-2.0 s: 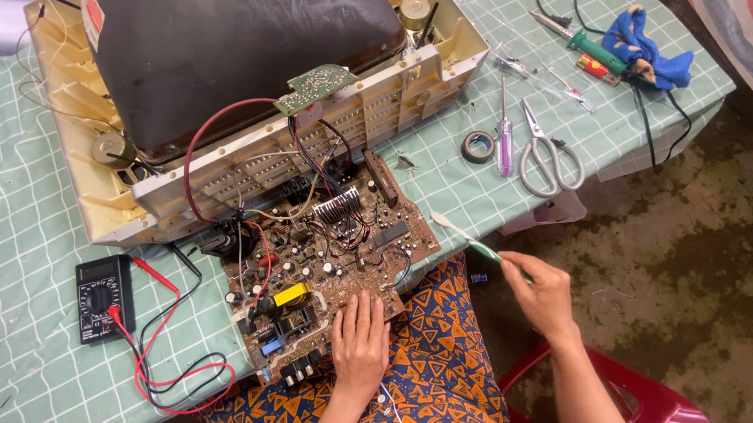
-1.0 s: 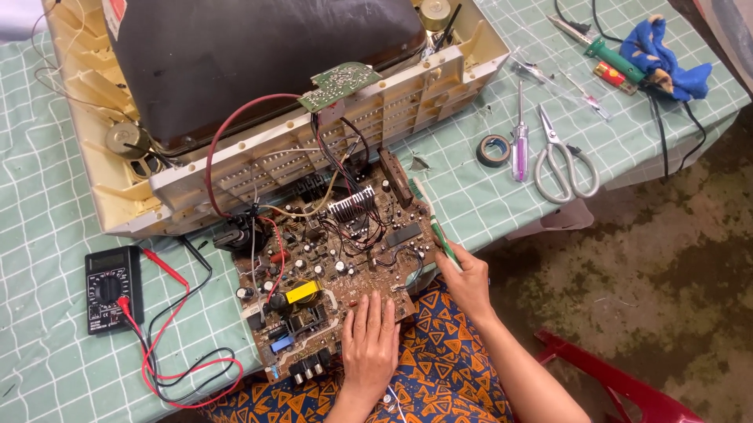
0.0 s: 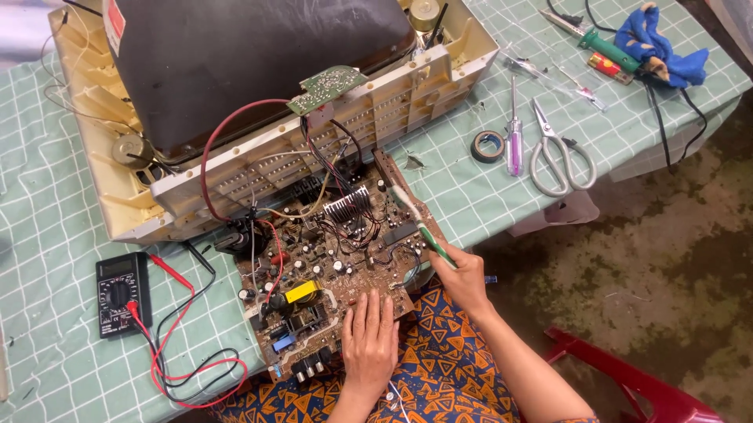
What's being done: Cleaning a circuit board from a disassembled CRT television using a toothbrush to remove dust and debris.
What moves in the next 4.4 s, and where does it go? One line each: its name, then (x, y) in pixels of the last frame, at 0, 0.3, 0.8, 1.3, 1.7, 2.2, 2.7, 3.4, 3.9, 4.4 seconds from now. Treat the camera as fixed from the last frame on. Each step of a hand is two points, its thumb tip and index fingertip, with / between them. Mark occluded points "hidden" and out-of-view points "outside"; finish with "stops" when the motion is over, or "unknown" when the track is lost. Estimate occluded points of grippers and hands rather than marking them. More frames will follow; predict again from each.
green and white toothbrush: (426, 233) (422, 226) (421, 219) (459, 218) (475, 264) (481, 238) (474, 216) (432, 181) stops
left hand: (397, 325)/(387, 299) (397, 325)/(387, 300) (398, 325)/(388, 299) (396, 324)/(387, 300) (397, 324)/(387, 301) (396, 326)/(386, 300) (391, 322)/(379, 292) (388, 319)/(383, 288) (401, 318)/(386, 283) (405, 334)/(388, 297)
right hand: (432, 255)/(427, 241) (433, 245)/(430, 243) (435, 241)/(437, 238) (462, 247)/(458, 240) (493, 286)/(494, 281) (498, 258)/(499, 251) (490, 236)/(491, 227) (447, 196)/(445, 192) stops

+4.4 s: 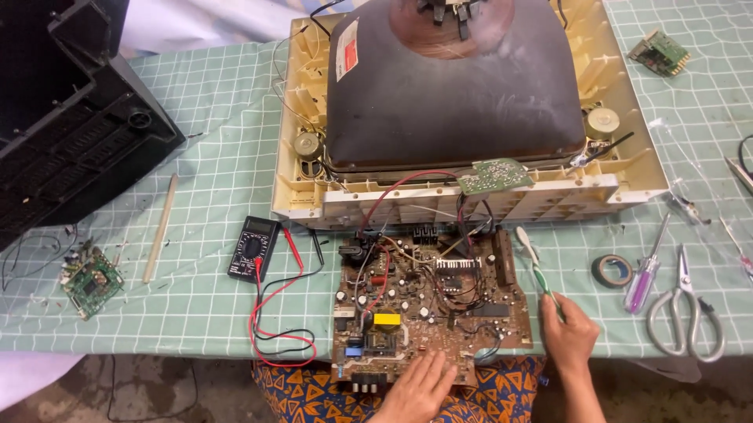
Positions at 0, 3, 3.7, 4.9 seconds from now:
green and white toothbrush: (540, 276) (537, 271) (539, 275) (540, 335)
left hand: (453, 404)/(455, 365) (423, 358)/(414, 361) (421, 383)/(417, 361) (418, 386)/(415, 361)
right hand: (549, 299)/(549, 296) (547, 297)/(544, 292) (547, 297)/(548, 296) (563, 351)/(563, 341)

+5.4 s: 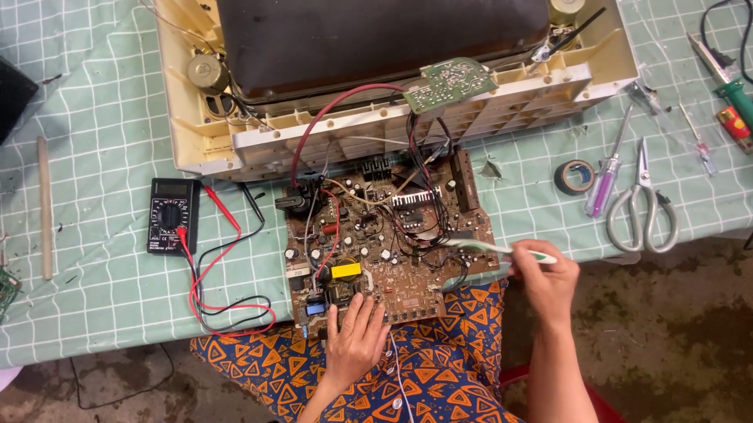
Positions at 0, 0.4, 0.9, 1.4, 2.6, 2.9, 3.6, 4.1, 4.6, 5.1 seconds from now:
green and white toothbrush: (494, 248) (503, 241) (451, 276) (460, 283) (494, 274) (510, 278) (500, 279) (496, 277) (495, 278) (482, 275)
left hand: (391, 327)/(382, 305) (391, 327)/(383, 305) (390, 327)/(382, 304) (392, 327)/(382, 305) (399, 297)/(402, 290) (400, 280)/(408, 272) (412, 280)/(406, 274) (397, 278)/(401, 278) (344, 298)/(349, 297) (283, 313)/(284, 321)
right hand: (517, 248)/(514, 247) (534, 237)/(530, 239) (480, 273)/(480, 279) (490, 277)/(489, 283) (537, 267)/(530, 275) (558, 275)/(548, 282) (545, 275)/(537, 280) (541, 270)/(533, 277) (539, 272)/(530, 278) (524, 267)/(517, 274)

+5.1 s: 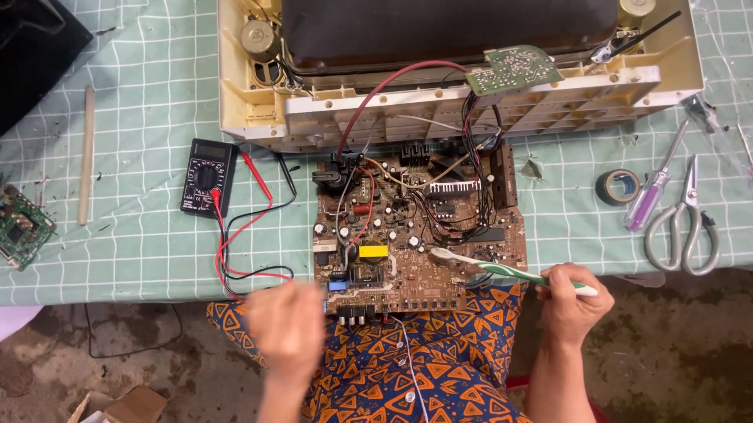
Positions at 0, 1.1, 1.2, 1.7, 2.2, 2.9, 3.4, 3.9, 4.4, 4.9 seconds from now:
green and white toothbrush: (511, 273) (531, 276) (534, 276) (531, 275) (526, 277) (520, 277) (511, 274) (489, 280) (516, 281) (527, 283)
left hand: (313, 280)/(314, 288) (419, 263)/(428, 260) (421, 262)/(426, 260) (419, 261)/(425, 265) (427, 266)/(427, 266) (215, 303)/(219, 297) (174, 342)/(151, 329) (435, 319)/(436, 300) (428, 262)/(426, 257) (427, 248)/(428, 245)
right hand: (556, 269)/(548, 275) (581, 279)/(570, 282) (582, 279)/(571, 281) (579, 277)/(569, 280) (572, 278)/(564, 284) (567, 275)/(558, 280) (556, 272)/(547, 277) (525, 280)/(518, 283) (558, 289)/(547, 294) (570, 293)/(558, 296)

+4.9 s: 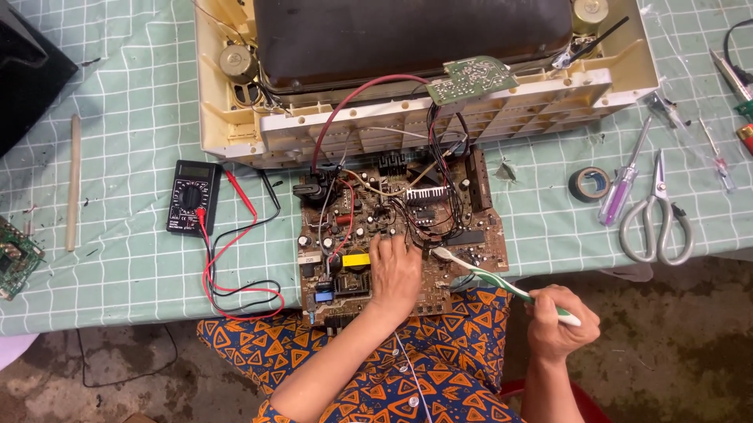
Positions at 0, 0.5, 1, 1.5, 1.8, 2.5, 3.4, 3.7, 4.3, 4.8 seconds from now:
green and white toothbrush: (504, 284) (500, 284) (502, 284) (501, 283) (501, 283) (498, 283) (448, 289) (447, 293) (434, 291) (433, 291)
left hand: (410, 256)/(411, 253) (408, 252)/(407, 256) (407, 256)/(409, 253) (408, 256)/(410, 254) (408, 254)/(409, 254) (420, 266)/(424, 263) (202, 323)/(161, 324) (295, 300)/(269, 291) (347, 311)/(329, 295) (347, 314)/(332, 297)
right hand: (544, 291)/(534, 295) (539, 289)/(529, 293) (539, 289)/(530, 293) (539, 288)/(528, 292) (538, 288)/(529, 290) (538, 289)/(528, 291) (476, 290)/(474, 291) (475, 294)/(473, 295) (463, 284)/(460, 291) (463, 285)/(460, 292)

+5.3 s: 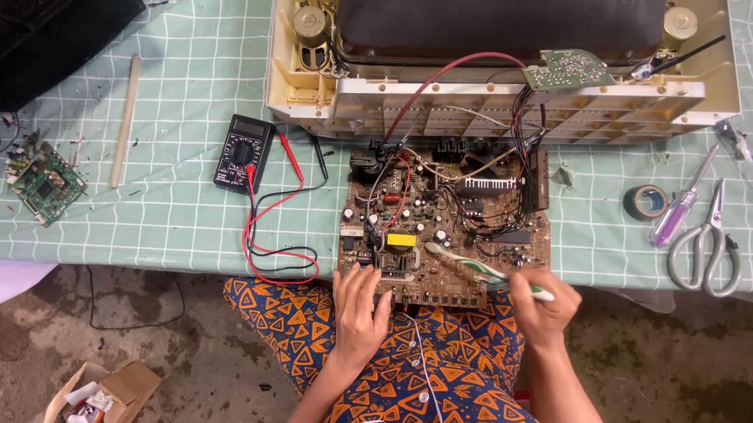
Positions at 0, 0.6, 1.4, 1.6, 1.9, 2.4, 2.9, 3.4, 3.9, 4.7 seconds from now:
green and white toothbrush: (488, 271) (476, 274) (498, 275) (513, 279) (475, 290) (523, 291) (494, 305) (462, 332) (460, 353) (464, 361)
left hand: (388, 293)/(378, 273) (386, 290)/(378, 271) (385, 290)/(376, 270) (381, 289)/(369, 269) (379, 294)/(368, 275) (383, 297)/(373, 279) (381, 303)/(372, 284) (378, 313)/(375, 296) stops
right hand: (519, 272)/(511, 279) (508, 274)/(503, 282) (534, 270)/(525, 278) (556, 275)/(544, 280) (510, 284)/(503, 292) (568, 290)/(557, 299) (538, 301)/(527, 314) (475, 362)/(481, 352) (476, 386)/(478, 385) (486, 393)/(483, 394)

